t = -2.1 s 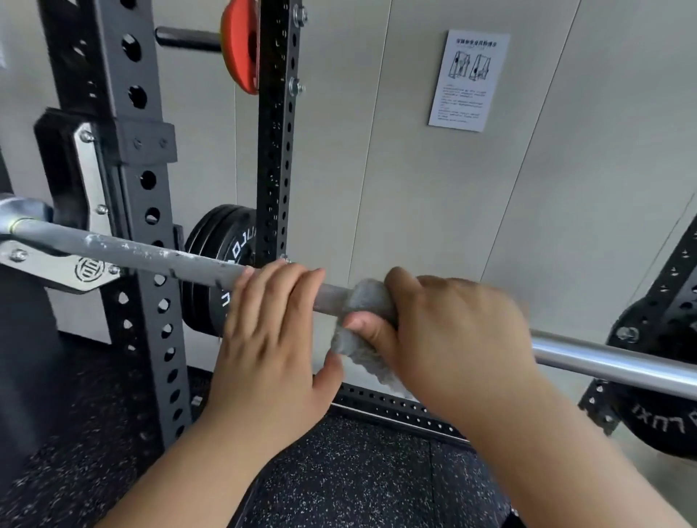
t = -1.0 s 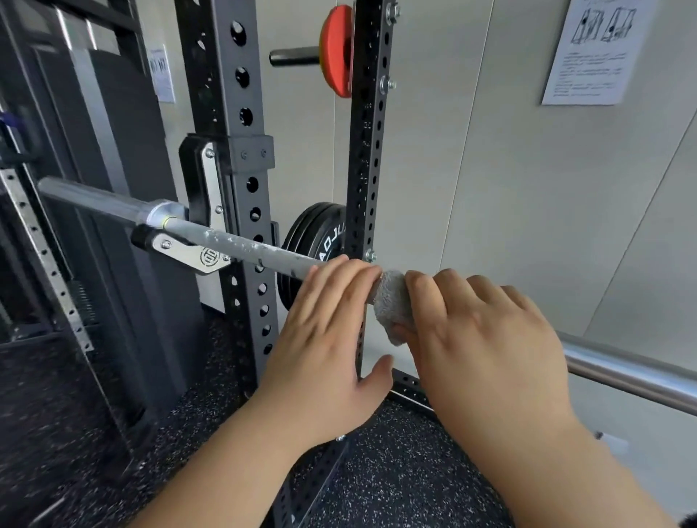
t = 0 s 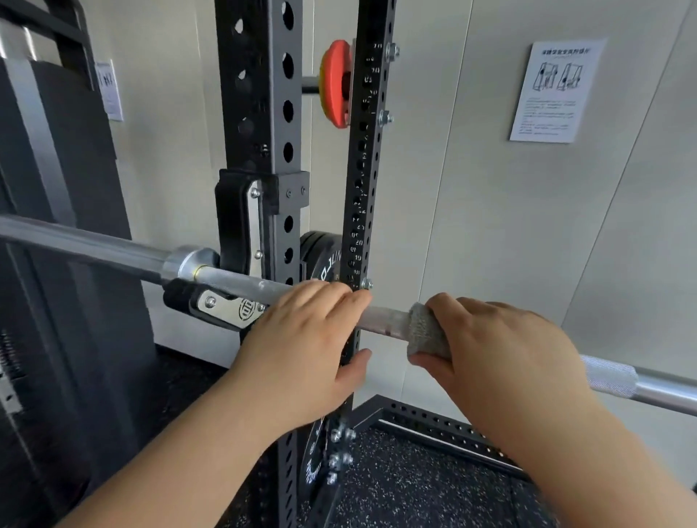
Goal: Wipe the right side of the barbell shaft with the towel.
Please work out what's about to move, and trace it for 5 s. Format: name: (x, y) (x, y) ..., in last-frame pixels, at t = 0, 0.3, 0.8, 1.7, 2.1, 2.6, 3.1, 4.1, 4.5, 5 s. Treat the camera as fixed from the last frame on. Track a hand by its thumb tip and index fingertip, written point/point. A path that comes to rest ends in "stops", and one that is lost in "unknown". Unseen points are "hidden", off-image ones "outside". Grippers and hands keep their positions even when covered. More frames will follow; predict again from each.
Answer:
gray towel: (427, 332) (372, 317) (387, 331) (330, 308) (341, 309) (337, 309) (332, 315) (255, 293) (257, 288) (320, 304)
left hand: (365, 349)/(363, 297) (319, 352)/(312, 288) (312, 340)/(301, 273) (304, 385)/(299, 298) (299, 377)/(275, 290) (259, 331)/(251, 280) (236, 307)/(242, 281) (234, 312)/(233, 289) (232, 306)/(237, 282) (228, 298)/(238, 277)
right hand: (400, 356)/(434, 330) (346, 326)/(376, 301) (370, 344)/(398, 320) (327, 315)/(341, 307) (325, 305)/(362, 304) (317, 305)/(356, 307) (322, 340)/(328, 300) (274, 316)/(276, 281) (252, 286)/(272, 279) (302, 324)/(343, 316)

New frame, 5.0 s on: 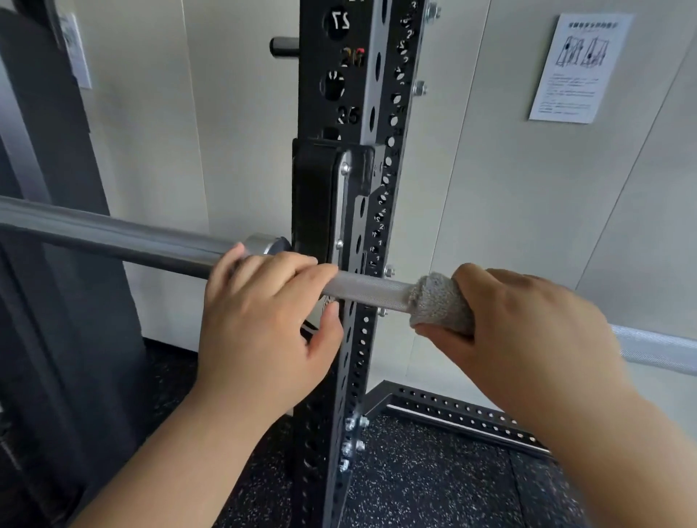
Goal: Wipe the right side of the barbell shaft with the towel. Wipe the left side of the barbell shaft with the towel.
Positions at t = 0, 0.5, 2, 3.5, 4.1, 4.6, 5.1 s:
gray towel: (440, 304) (371, 289) (364, 290) (289, 265) (278, 248) (246, 248) (215, 252)
left hand: (324, 298)/(326, 271) (318, 298)/(324, 270) (305, 293)/(320, 274) (260, 280)/(267, 229) (266, 307)/(257, 242) (265, 340)/(243, 254) (231, 283)/(228, 244)
right hand: (415, 327)/(477, 317) (403, 324)/(415, 299) (397, 327)/(411, 308) (303, 264)/(272, 252) (281, 254)/(268, 228) (246, 238)/(253, 258) (211, 245)/(224, 222)

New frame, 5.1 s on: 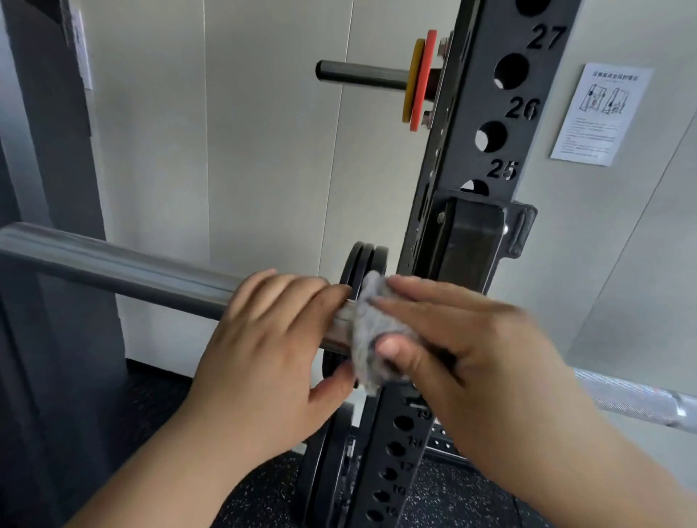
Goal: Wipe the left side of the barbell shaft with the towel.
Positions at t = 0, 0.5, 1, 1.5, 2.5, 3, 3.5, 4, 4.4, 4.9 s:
gray towel: (377, 332) (356, 329) (349, 321) (325, 324) (289, 318) (278, 322) (298, 324) (356, 313) (372, 305) (341, 332)
left hand: (355, 355)/(338, 302) (317, 356)/(316, 297) (282, 345)/(274, 287) (227, 324)/(226, 263) (173, 320)/(160, 256) (170, 335)/(148, 259) (180, 283)/(183, 254) (192, 314)/(169, 262) (190, 257)/(176, 265) (215, 334)/(192, 271)
right hand: (387, 329)/(375, 290) (363, 336)/(359, 298) (354, 320)/(352, 289) (333, 329)/(335, 284) (280, 321)/(326, 285) (270, 291)/(328, 298) (296, 302)/(345, 300) (368, 307)/(388, 270) (373, 275)/(390, 254) (329, 323)/(374, 284)

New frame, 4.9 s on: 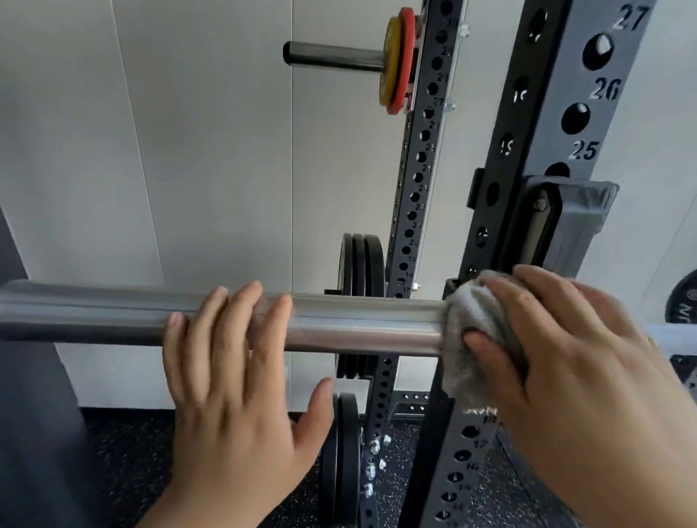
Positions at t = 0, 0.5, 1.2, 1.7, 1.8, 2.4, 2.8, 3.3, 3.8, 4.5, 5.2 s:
gray towel: (476, 337) (483, 324) (371, 326) (318, 315) (325, 320) (327, 323) (287, 324) (265, 321) (181, 324) (161, 325) (68, 319)
left hand: (317, 368)/(271, 302) (362, 366)/(329, 296) (317, 343)/(278, 292) (252, 311)/(229, 287) (254, 325)/(229, 289) (177, 283)/(172, 306) (172, 330)/(167, 289) (165, 307)/(155, 296) (139, 273)/(130, 312) (42, 399)/(39, 305) outside/(6, 287)
right hand: (473, 331)/(487, 282) (496, 300)/(488, 300) (380, 318)/(380, 290) (300, 319)/(328, 296) (312, 337)/(332, 292) (314, 285)/(362, 315) (259, 344)/(297, 300) (245, 362)/(286, 306) (185, 378)/(216, 316) (136, 350)/(180, 283) outside/(124, 288)

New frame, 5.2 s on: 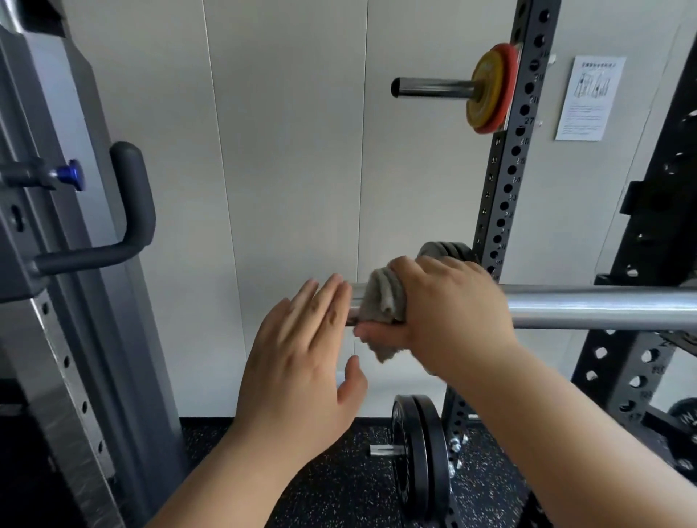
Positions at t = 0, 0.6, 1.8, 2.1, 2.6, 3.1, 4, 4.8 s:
gray towel: (382, 309) (351, 305) (385, 303) (358, 305) (371, 309) (381, 298) (385, 304) (430, 295)
left hand: (350, 357)/(340, 287) (336, 368)/(336, 280) (367, 367)/(335, 277) (363, 358)/(342, 270) (359, 356)/(349, 278) (361, 355)/(347, 268) (358, 363)/(348, 280) (355, 345)/(350, 278)
right hand: (351, 330)/(397, 286) (331, 329)/(362, 285) (372, 310)/(400, 269) (334, 310)/(366, 282) (355, 317)/(381, 272) (361, 297)/(391, 275) (366, 301)/(396, 273) (412, 294)/(433, 274)

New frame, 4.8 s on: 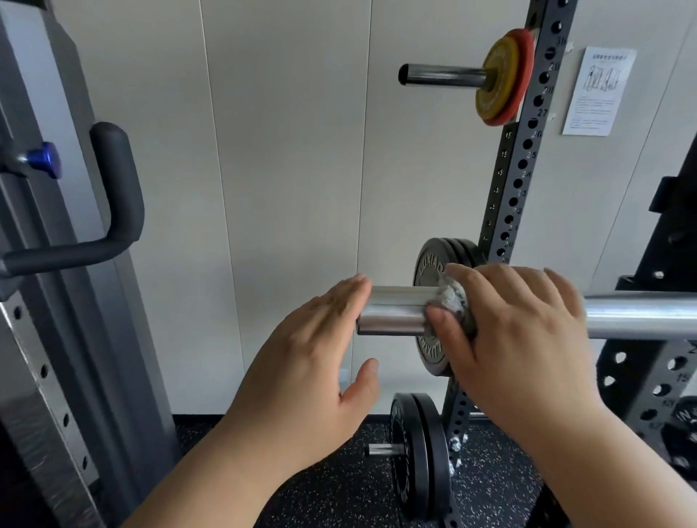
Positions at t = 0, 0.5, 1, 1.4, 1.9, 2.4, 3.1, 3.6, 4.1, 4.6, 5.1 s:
gray towel: (453, 302) (464, 311) (428, 315) (447, 306) (442, 297) (423, 294) (393, 309) (415, 314) (479, 314) (575, 316) outside
left hand: (370, 358)/(364, 282) (376, 329)/(373, 284) (375, 326)/(374, 281) (370, 306)/(372, 275) (368, 312)/(373, 279) (366, 299)/(371, 279) (368, 301)/(374, 279) (377, 293)/(380, 282) (433, 340)/(429, 291) (508, 357)/(515, 287) (628, 363)/(622, 293)
right hand: (435, 301)/(455, 277) (444, 311)/(464, 272) (413, 314)/(438, 273) (437, 302)/(455, 274) (440, 288)/(453, 285) (425, 283)/(433, 292) (390, 315)/(389, 273) (422, 324)/(409, 278) (484, 325)/(477, 280) (589, 337)/(577, 282) outside

